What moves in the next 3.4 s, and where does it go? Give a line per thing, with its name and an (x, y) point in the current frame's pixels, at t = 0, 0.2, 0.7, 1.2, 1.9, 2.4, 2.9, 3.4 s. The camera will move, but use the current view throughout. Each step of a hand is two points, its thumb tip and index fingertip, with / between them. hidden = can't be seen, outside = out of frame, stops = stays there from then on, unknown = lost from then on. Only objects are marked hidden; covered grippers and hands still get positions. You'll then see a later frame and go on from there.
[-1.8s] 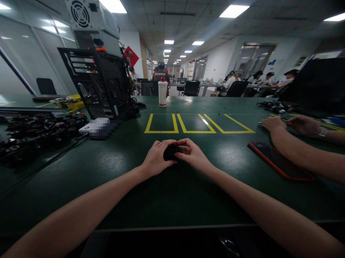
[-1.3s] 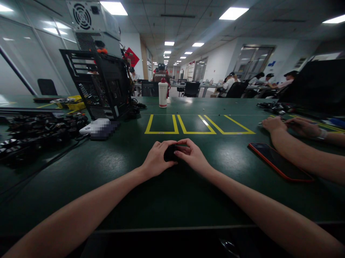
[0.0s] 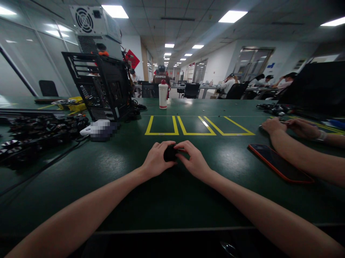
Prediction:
right hand: (180, 155)/(174, 150) (179, 156)/(175, 146) (177, 155)/(175, 147) (176, 159)/(177, 149) (178, 156)/(176, 147) (178, 154)/(176, 148) (179, 154)/(178, 147) (183, 152)/(181, 143)

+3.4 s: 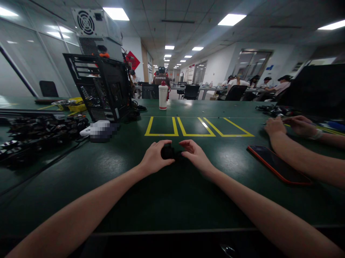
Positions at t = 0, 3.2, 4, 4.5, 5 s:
black cylindrical housing: (168, 151) hidden hidden (167, 143) (167, 144)
right hand: (182, 153)/(180, 144) outside/(139, 220) (229, 184)/(225, 175) (173, 147)/(171, 143) (174, 143)/(171, 140)

